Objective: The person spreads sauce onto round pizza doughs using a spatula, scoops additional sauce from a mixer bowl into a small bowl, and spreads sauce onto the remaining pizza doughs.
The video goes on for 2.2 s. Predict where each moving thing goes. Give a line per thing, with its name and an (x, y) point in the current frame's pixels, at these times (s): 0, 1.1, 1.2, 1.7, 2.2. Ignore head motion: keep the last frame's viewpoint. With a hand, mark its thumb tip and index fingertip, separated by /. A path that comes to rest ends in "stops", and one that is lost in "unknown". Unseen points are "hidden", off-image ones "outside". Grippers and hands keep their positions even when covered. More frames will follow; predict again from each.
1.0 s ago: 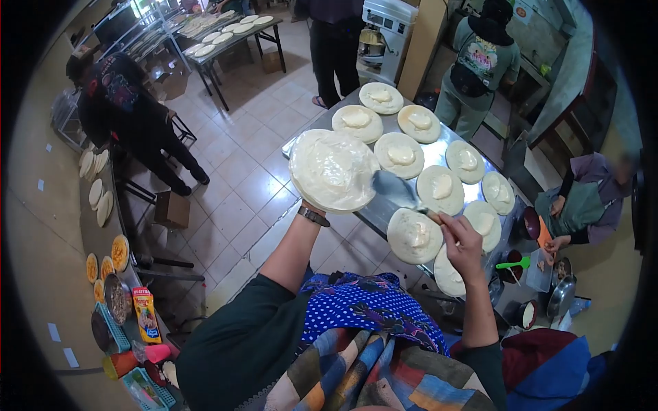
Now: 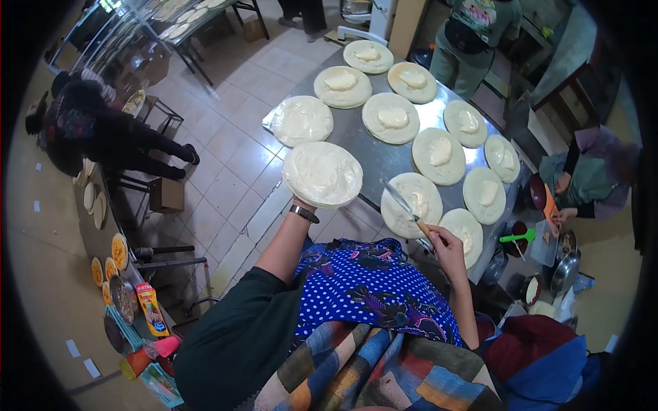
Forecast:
sauce-covered round pizza dough: (323, 174) (360, 161) stops
round pizza dough with sauce dollop: (411, 204) (411, 204) (411, 204) (416, 203) (415, 181)
metal spatula with wooden handle: (411, 214) (443, 215) (447, 220) (468, 264) (464, 244)
left hand: (301, 159)/(320, 149) (345, 191)/(360, 208) (360, 196)/(376, 214) (404, 187)/(420, 193) (396, 170)/(419, 172)
right hand: (431, 234)/(427, 229) (450, 241)/(445, 233) (454, 246)/(450, 238) (469, 290)/(463, 281) (464, 277)/(461, 267)

